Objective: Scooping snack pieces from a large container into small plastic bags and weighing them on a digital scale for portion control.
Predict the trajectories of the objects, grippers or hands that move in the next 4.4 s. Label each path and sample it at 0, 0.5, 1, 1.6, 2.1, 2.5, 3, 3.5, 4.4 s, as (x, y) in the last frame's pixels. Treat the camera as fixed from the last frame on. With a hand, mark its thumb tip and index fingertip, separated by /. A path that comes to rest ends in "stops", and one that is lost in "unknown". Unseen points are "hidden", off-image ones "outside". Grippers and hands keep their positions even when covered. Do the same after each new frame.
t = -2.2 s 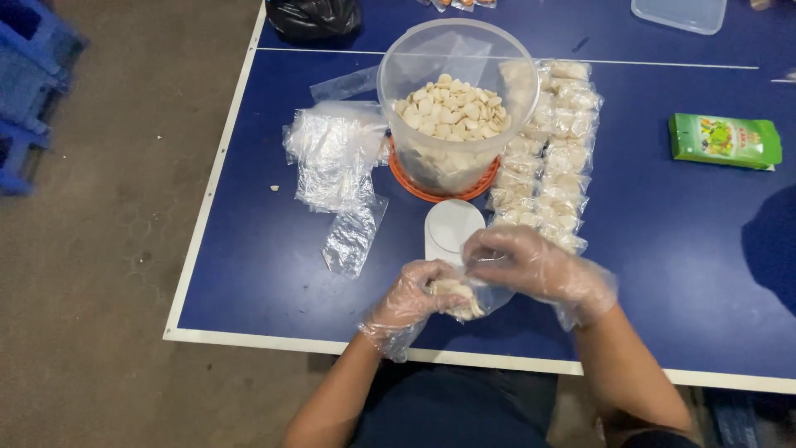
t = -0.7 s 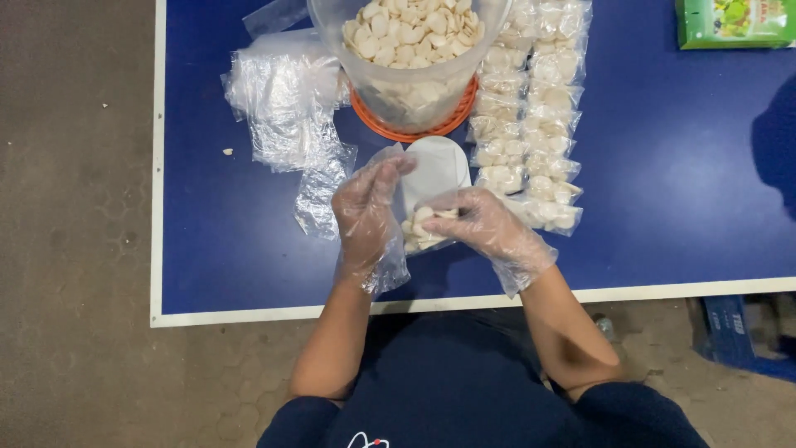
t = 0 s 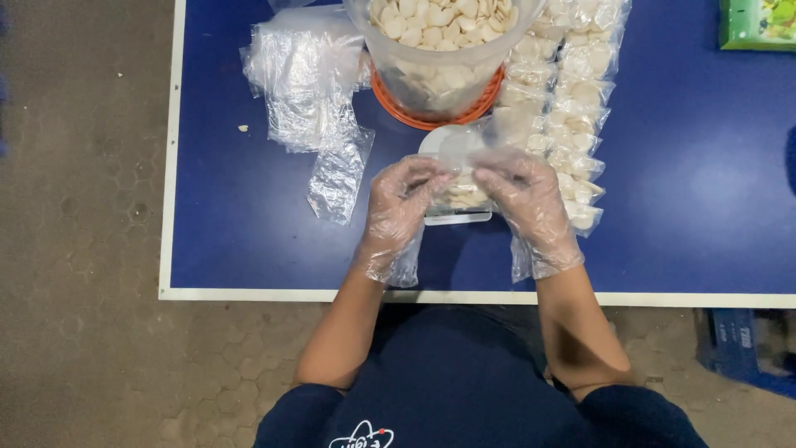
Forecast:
small plastic bag filled with snack pieces: (461, 189) (456, 191) (459, 199) (469, 193) (474, 192) (459, 187) (458, 187) (466, 182) (601, 37)
left hand: (455, 179)/(447, 165) (454, 181)/(455, 170) (449, 189)/(455, 181) (474, 220)/(470, 163) (477, 209)/(465, 174) (465, 201)/(458, 171) (450, 174)/(451, 164) (479, 201)/(466, 159) (356, 215)/(349, 202)
right hand: (465, 176)/(468, 159) (455, 177)/(460, 167) (468, 196)/(459, 177) (484, 185)/(472, 165) (496, 185)/(509, 134) (466, 197)/(470, 170) (448, 200)/(442, 164) (464, 197)/(467, 165) (623, 44)/(624, 33)

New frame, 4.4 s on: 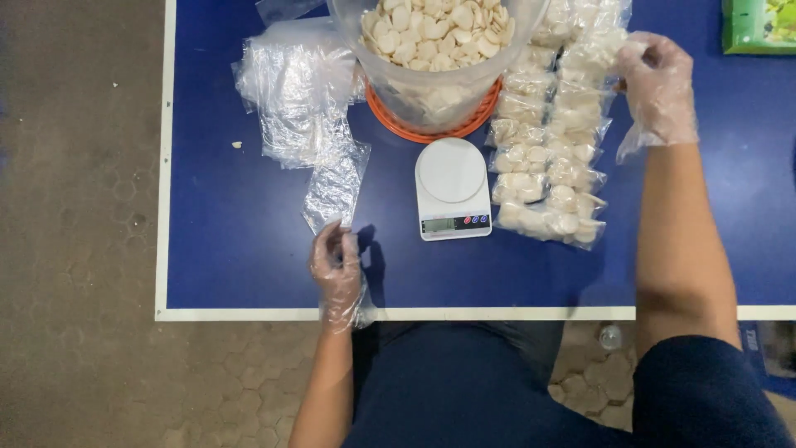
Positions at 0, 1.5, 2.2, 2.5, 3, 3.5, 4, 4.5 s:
clear small plastic bag: (335, 189) (335, 213) (443, 247) (435, 252) (439, 259) (424, 282) (444, 338) (431, 320)
left hand: (351, 236)/(344, 223) (335, 197)/(321, 193) (456, 240)/(446, 201) (438, 212)/(435, 201) (435, 226)/(440, 206) (435, 205)/(434, 199) (437, 230)/(445, 248) (457, 315)/(479, 243)
right hand: (621, 57)/(622, 45) (678, 218)/(672, 213) (449, 209)/(469, 189) (458, 215)/(471, 166) (465, 215)/(475, 203) (454, 219)/(454, 239) (451, 266)/(437, 273) (461, 315)/(444, 293)

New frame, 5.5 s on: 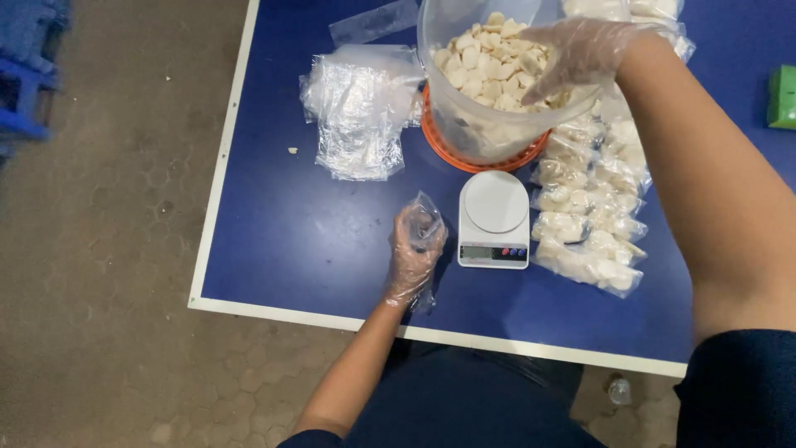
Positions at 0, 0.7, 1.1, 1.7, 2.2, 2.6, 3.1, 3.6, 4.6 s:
clear small plastic bag: (423, 224) (433, 204) (433, 205) (432, 211) (434, 217) (433, 215) (432, 213) (434, 227) (425, 201)
handful of pale snack pieces: hidden hidden (509, 70) (478, 165) (450, 196) (451, 201) hidden hidden hidden
left hand: (443, 230)/(420, 203) (451, 208)/(431, 186) (452, 209)/(431, 185) (450, 215)/(428, 190) (454, 219)/(430, 193) (451, 222)/(426, 195) (454, 220)/(428, 193) (456, 229)/(434, 202) (444, 206)/(422, 179)
right hand: (523, 103)/(520, 33) (513, 84)/(508, 69) (510, 81)/(503, 70) (463, 175)/(458, 170) (438, 210)/(431, 193) (439, 214)/(430, 198) (442, 226)/(434, 196) (445, 214)/(441, 221) (515, 119)/(464, 91)

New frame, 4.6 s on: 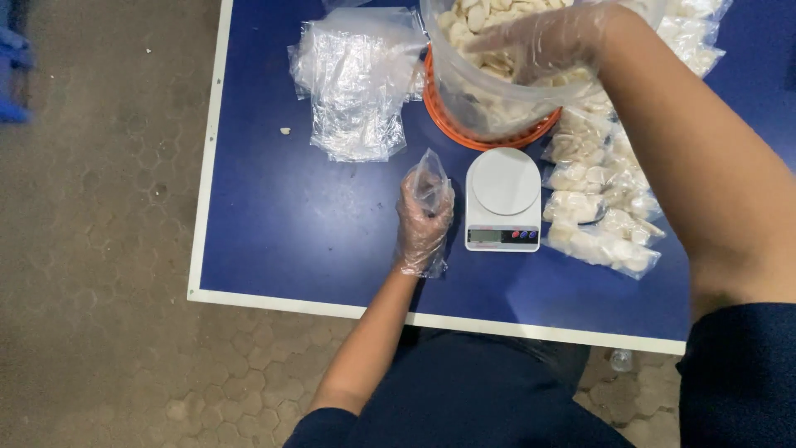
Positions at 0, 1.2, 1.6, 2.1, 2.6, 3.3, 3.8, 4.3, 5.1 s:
clear small plastic bag: (429, 185) (449, 191) (450, 200) (449, 198) (446, 189) (445, 185) (448, 184) (448, 186) (449, 199)
handful of pale snack pieces: hidden (515, 61) (462, 186) (451, 190) hidden hidden hidden hidden hidden
handful of pale snack pieces: hidden hidden hidden hidden hidden (508, 42) hidden hidden (450, 199)
left hand: (450, 191)/(425, 162) (466, 202)/(450, 173) (467, 206)/(449, 171) (467, 209)/(448, 171) (463, 201)/(444, 164) (465, 200)/(449, 166) (466, 198)/(449, 168) (465, 200)/(451, 170) (466, 202)/(454, 178)
right hand: (528, 92)/(471, 60) (521, 76)/(500, 70) (454, 193)/(440, 184) (459, 186)/(446, 181) (508, 116)/(475, 76) (497, 50)/(513, 33) unknown

